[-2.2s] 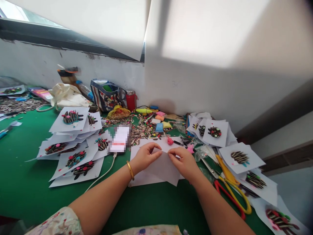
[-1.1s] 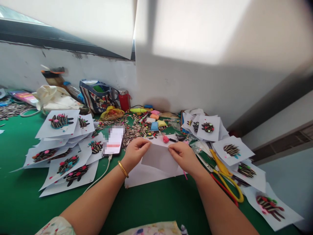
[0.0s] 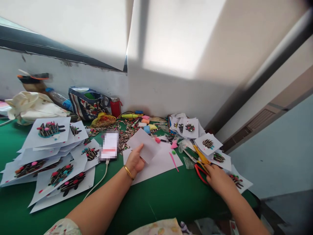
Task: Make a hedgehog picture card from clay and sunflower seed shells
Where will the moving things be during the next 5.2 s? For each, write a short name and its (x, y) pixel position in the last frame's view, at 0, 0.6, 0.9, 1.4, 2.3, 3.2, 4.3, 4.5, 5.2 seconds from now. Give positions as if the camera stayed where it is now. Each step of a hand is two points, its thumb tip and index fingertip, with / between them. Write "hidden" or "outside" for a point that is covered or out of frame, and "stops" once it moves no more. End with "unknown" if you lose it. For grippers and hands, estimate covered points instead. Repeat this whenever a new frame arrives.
folded white paper: (144, 145) (144, 143) (143, 143) (141, 142) (141, 142) (149, 145) (156, 151) stops
red and yellow scissors: (199, 165) (189, 174) (181, 182) (170, 188) (170, 190) (177, 186) (178, 183) stops
left hand: (144, 144)/(145, 142) (145, 145)/(144, 142) (143, 144)/(143, 141) (140, 142)/(141, 140) (141, 143)/(142, 140) (149, 146)/(148, 141) (155, 152)/(156, 147) stops

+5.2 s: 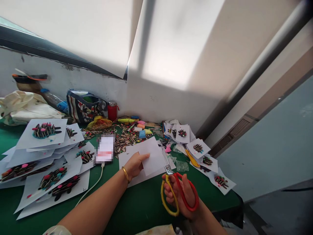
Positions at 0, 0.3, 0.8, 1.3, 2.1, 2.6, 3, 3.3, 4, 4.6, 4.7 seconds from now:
folded white paper: (152, 155) (153, 158) (154, 159) (155, 160) (156, 162) (157, 164) (157, 164) (146, 151) (141, 148) stops
red and yellow scissors: (173, 178) (172, 177) (174, 177) (172, 176) (172, 176) (174, 177) (175, 178) (183, 180) stops
small clear plastic bag: (182, 166) (182, 166) (182, 166) (182, 166) (182, 166) (182, 166) (182, 166) (182, 166) (182, 166) (176, 159) (177, 155)
left hand: (151, 155)/(151, 151) (153, 156)/(153, 153) (154, 157)/(153, 154) (155, 159)/(154, 156) (156, 161)/(155, 157) (158, 162)/(156, 159) (158, 163)/(157, 160) (148, 151)/(145, 148) (142, 148)/(140, 144) stops
right hand: (183, 172)/(166, 178) (182, 171)/(167, 177) (181, 171)/(166, 175) (185, 172)/(170, 177) (182, 171)/(170, 177) (183, 170)/(171, 175) (182, 169)/(172, 175) (178, 182)/(179, 178) (183, 168)/(179, 161) (172, 161)/(171, 158) (176, 156)/(175, 157)

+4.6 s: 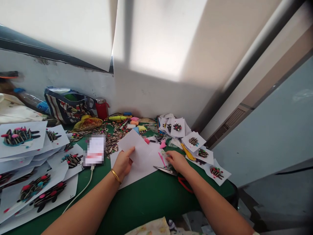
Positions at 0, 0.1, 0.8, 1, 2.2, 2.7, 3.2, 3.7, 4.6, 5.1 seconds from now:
folded white paper: (134, 146) (134, 146) (143, 153) (143, 154) (147, 160) (146, 161) (144, 157) stops
red and yellow scissors: (177, 174) (177, 174) (177, 174) (177, 174) (177, 174) (177, 174) (177, 174) (177, 174) (172, 171) (188, 171)
pink plastic clay tool: (162, 159) (162, 159) (162, 159) (162, 159) (162, 159) (162, 159) (162, 159) (162, 159) (162, 159) (172, 154)
small clear plastic bag: (168, 157) (169, 153) (165, 136) (164, 140) hidden hidden hidden hidden hidden hidden
thin white paper strip: (152, 138) (152, 138) hidden hidden (149, 123) (147, 124) (207, 138) (211, 145) hidden hidden
left hand: (135, 147)/(133, 142) (135, 147)/(133, 142) (143, 151)/(142, 148) (142, 151)/(141, 148) (145, 154)/(146, 153) (145, 154)/(145, 152) (146, 154)/(145, 151) (146, 154)/(145, 151) stops
right hand: (167, 158)/(166, 154) (170, 152)/(170, 153) (171, 143)/(167, 135) (169, 144)/(167, 141) (154, 126)/(153, 126) (150, 125)/(151, 123) (210, 134)/(209, 132) (215, 147)/(212, 145) (167, 175)/(168, 170) (179, 165)/(181, 163)

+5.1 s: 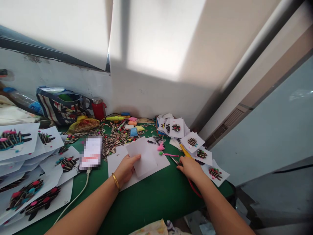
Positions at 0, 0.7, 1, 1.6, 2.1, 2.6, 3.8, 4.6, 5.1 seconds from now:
folded white paper: (142, 157) (139, 153) (143, 161) (142, 161) stops
red and yellow scissors: (186, 172) (194, 174) stops
black pen: (152, 142) (152, 142) (152, 142) (152, 142) (152, 142) (152, 143) (152, 157) (146, 166) (146, 166)
left hand: (142, 155)/(141, 151) (132, 146)/(133, 146) (121, 143)/(121, 141) (143, 184)/(144, 168) (136, 182)/(138, 168) (134, 182)/(138, 174) (134, 172)/(133, 155) stops
right hand: (178, 167)/(180, 165) (144, 150)/(143, 151) (150, 152)/(146, 154) (156, 150)/(154, 149) (147, 168)/(143, 157) (154, 147)/(151, 145) (144, 154)/(141, 157) (139, 166)/(136, 168) (138, 166)/(135, 166)

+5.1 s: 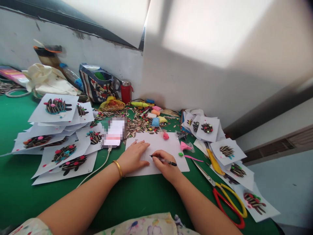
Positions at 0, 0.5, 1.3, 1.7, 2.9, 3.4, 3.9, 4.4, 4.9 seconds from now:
right hand: (155, 158)/(152, 156) (156, 157)/(153, 158) (154, 158)/(151, 159) (156, 156)/(154, 157) (155, 158)/(152, 159) (161, 155)/(159, 158) (158, 154)/(154, 153) (159, 154)/(156, 154) (161, 154)/(158, 155)

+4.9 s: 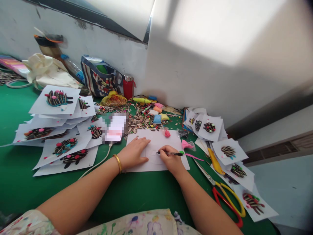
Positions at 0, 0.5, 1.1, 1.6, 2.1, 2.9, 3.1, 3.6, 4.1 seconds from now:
black pen: (170, 153) (170, 154) (168, 154) (169, 153) (167, 153) (174, 149) (177, 150) (176, 155) (172, 156)
right hand: (162, 151)/(159, 152) (162, 151)/(159, 152) (159, 151)/(156, 152) (160, 150)/(157, 150) (159, 150)/(156, 150) (167, 145)/(164, 146) (170, 146)/(168, 148) (169, 151)/(167, 152) (163, 154)/(161, 155)

